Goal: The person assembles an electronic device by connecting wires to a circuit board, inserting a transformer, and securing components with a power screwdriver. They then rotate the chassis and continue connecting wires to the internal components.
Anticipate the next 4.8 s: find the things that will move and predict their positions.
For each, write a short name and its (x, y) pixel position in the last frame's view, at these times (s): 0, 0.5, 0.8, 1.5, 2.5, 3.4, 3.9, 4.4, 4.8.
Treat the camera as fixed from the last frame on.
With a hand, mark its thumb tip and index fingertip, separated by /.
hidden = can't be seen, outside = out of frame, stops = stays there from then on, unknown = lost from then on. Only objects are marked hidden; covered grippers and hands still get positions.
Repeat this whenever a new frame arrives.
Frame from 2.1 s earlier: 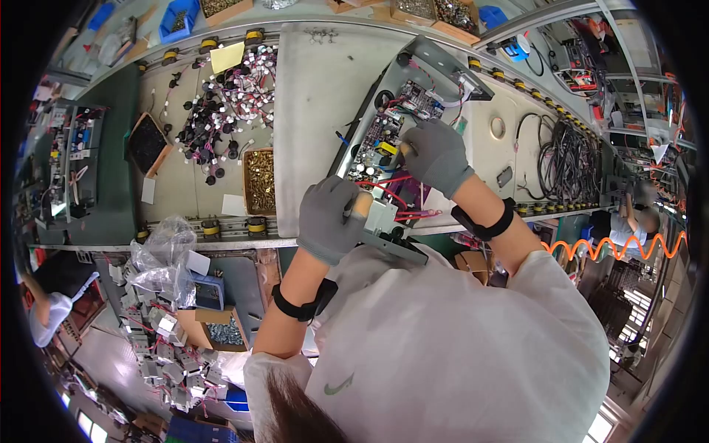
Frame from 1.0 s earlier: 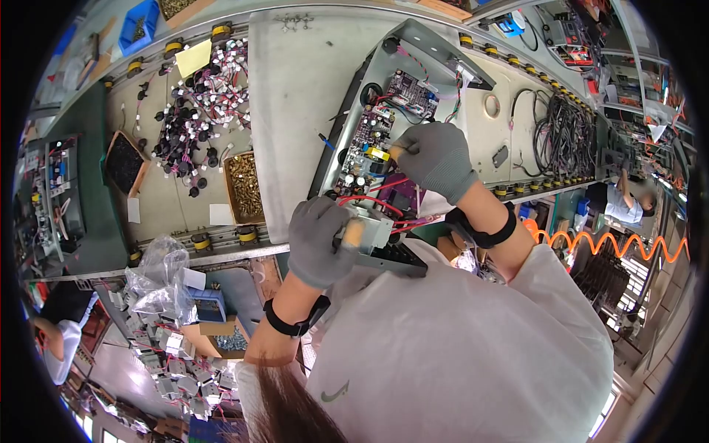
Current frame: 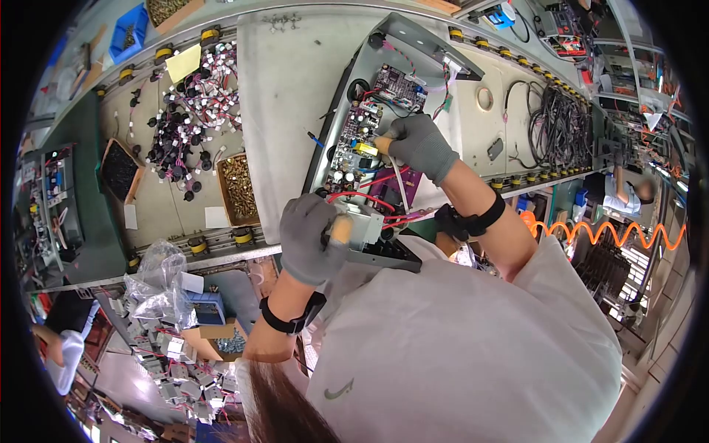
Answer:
open metal chassis with circuit boards: (383, 141) (383, 143) (389, 145) (404, 149) (494, 129) (496, 133) (514, 138) (527, 146) (529, 147)
left hand: (347, 221)/(335, 217) (345, 222)/(336, 216) (349, 219)/(333, 218) (329, 214)/(329, 224) (374, 112)/(368, 100) (208, 125)/(202, 114) (299, 153)/(298, 148) (311, 170)/(307, 167) (306, 148)/(298, 140)
right hand: (375, 144)/(383, 147) (374, 141)/(384, 149) (377, 140)/(388, 154) (423, 150)/(412, 152) (542, 179)/(535, 172) (538, 186)/(543, 176) (550, 181)/(554, 173) (556, 180)/(558, 175) (556, 177)/(559, 171)

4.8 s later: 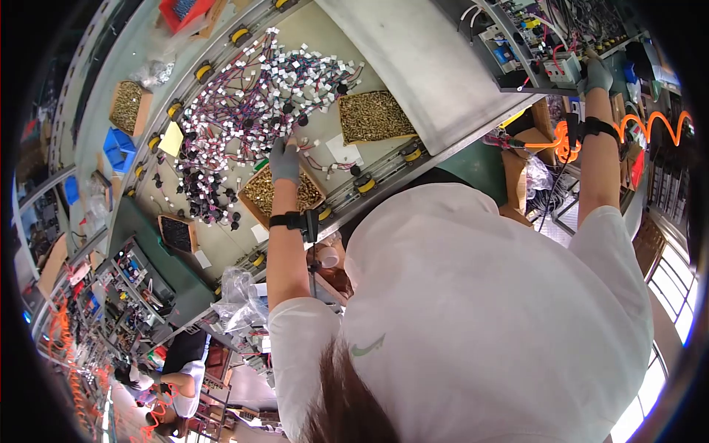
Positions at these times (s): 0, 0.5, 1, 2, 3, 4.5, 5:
open metal chassis with circuit boards: (536, 31) (532, 28) (533, 30) (528, 20) (528, 20) (518, 11) (515, 18)
small red-black wire with white plugs: hidden hidden (281, 146) (324, 145) (305, 169) hidden hidden
left hand: (297, 147)/(290, 142) (279, 144)/(277, 142) (283, 144)/(279, 145) (303, 136)/(313, 137) (286, 168)/(281, 156) (263, 91)/(254, 93) (238, 151)/(247, 157)
right hand: (583, 56)/(584, 48) (585, 56)/(586, 48) (584, 54)/(584, 47) (352, 136)/(347, 116) (322, 153)/(327, 158) (581, 107)/(579, 76) (565, 104)/(574, 101)

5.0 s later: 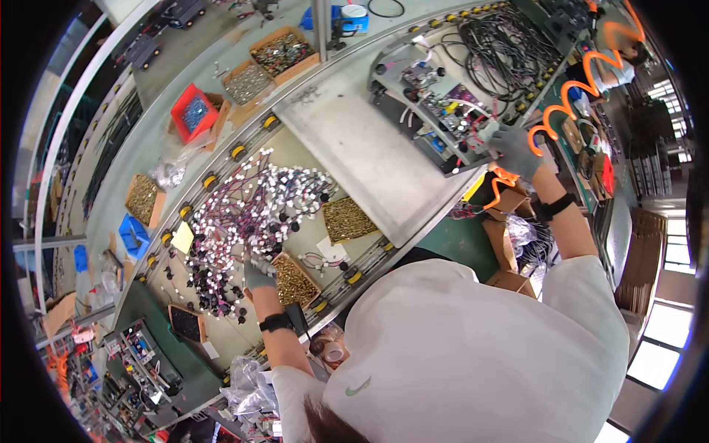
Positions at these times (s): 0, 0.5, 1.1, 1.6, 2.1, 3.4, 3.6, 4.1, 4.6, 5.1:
open metal chassis with circuit boards: (441, 105) (396, 141) (369, 159) (369, 159) (369, 159) (369, 159) (369, 159) (369, 159) (369, 159) (417, 136)
long twisted red-blue wire with white connectors: hidden hidden (279, 224) hidden hidden (292, 233) (296, 212) (279, 273) (310, 234) (298, 236)
short multicolored wire with white connectors: hidden hidden (325, 229) (367, 134) (343, 145) hidden hidden hidden hidden hidden
small red-black wire with white plugs: hidden hidden hidden hidden hidden hidden hidden (334, 279) (355, 269) hidden
left hand: (244, 252)/(251, 257) (229, 268)/(238, 274) (320, 252)/(338, 254) (310, 255)/(320, 244) (296, 277)/(306, 266) (331, 246)/(337, 234) (333, 240)/(337, 227) (306, 269)/(316, 247) (342, 247)/(348, 227) (351, 245)/(350, 225)
right hand: (495, 160)/(501, 154) (448, 209)/(452, 204) (392, 227)/(382, 213) (379, 138)/(374, 133) (360, 140)/(353, 142) (387, 183)/(388, 182) (373, 200)/(371, 199) (439, 75)/(438, 69) (466, 159)/(457, 139) (447, 206)/(444, 196)

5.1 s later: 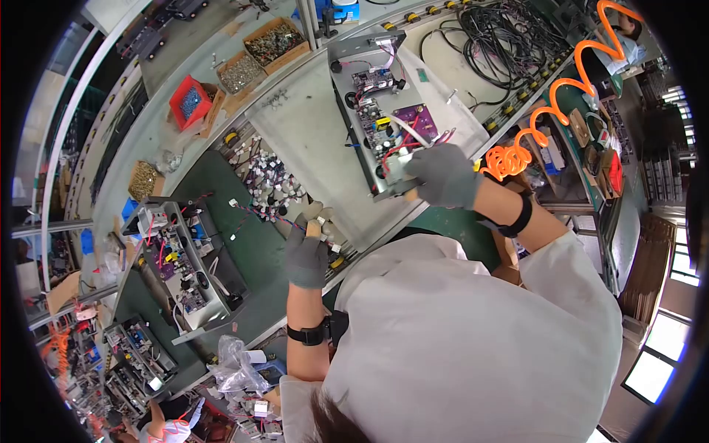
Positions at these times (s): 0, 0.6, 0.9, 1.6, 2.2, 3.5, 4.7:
open metal chassis with circuit boards: (390, 116) (339, 147) (339, 147) (324, 163) (317, 171) (308, 175) (340, 161)
long twisted red-blue wire with white connectors: (266, 214) (261, 200) (276, 182) (304, 128) (384, 111) (370, 96) (355, 147)
left hand: (317, 225)/(317, 205) (330, 209)/(321, 177) (333, 212)/(333, 185) (327, 228)/(325, 210) (330, 215)/(322, 205) (334, 219)/(322, 206) (338, 219)/(329, 206)
right hand: (419, 188)/(416, 178) (345, 211)/(328, 197) (341, 195)/(345, 187) (308, 130)/(310, 131) (331, 131)/(329, 129) (321, 135)/(326, 131) (404, 168)/(397, 164)

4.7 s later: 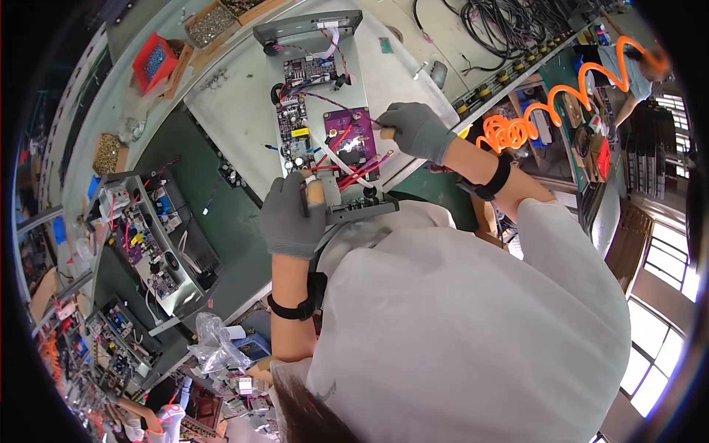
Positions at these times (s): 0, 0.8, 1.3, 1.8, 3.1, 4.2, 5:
long twisted red-blue wire with white connectors: (338, 104) (323, 110) (338, 94) (327, 103) (323, 103) (336, 102) (330, 105)
right hand: (394, 131)/(385, 126) (379, 150)/(368, 142) (381, 117)/(374, 107) (370, 155)/(366, 137) (371, 161)/(368, 145) (376, 149)/(371, 139) (359, 141)/(365, 130)

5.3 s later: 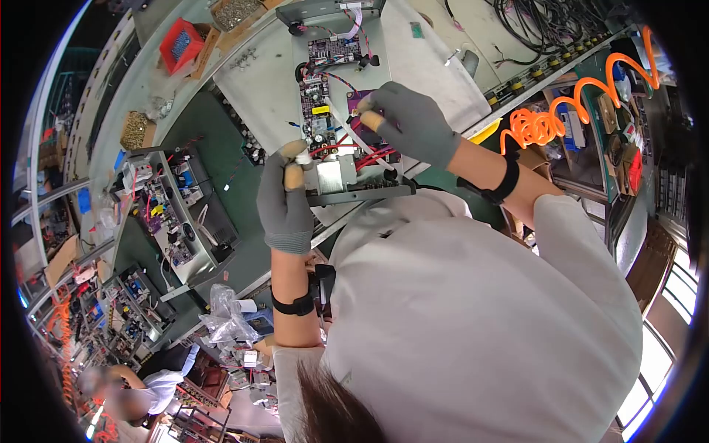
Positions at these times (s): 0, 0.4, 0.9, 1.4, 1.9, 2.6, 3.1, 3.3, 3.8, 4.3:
small red-black wire with white plugs: (304, 158) (332, 141) (332, 170) (330, 178) (332, 174) (370, 168) (377, 151) stops
left hand: (296, 165)/(295, 144) (338, 162)/(308, 136) (333, 186)/(325, 172) (332, 184)/(318, 177) (321, 178)/(331, 177) (326, 186)/(314, 167) (322, 183)/(322, 171) stops
right hand: (371, 122)/(371, 103) (342, 140)/(334, 148) (349, 165)/(347, 161) (345, 174)/(328, 164) (353, 172)/(332, 169) (383, 161)/(379, 155) (370, 150)/(381, 153) (368, 151)/(375, 152) stops

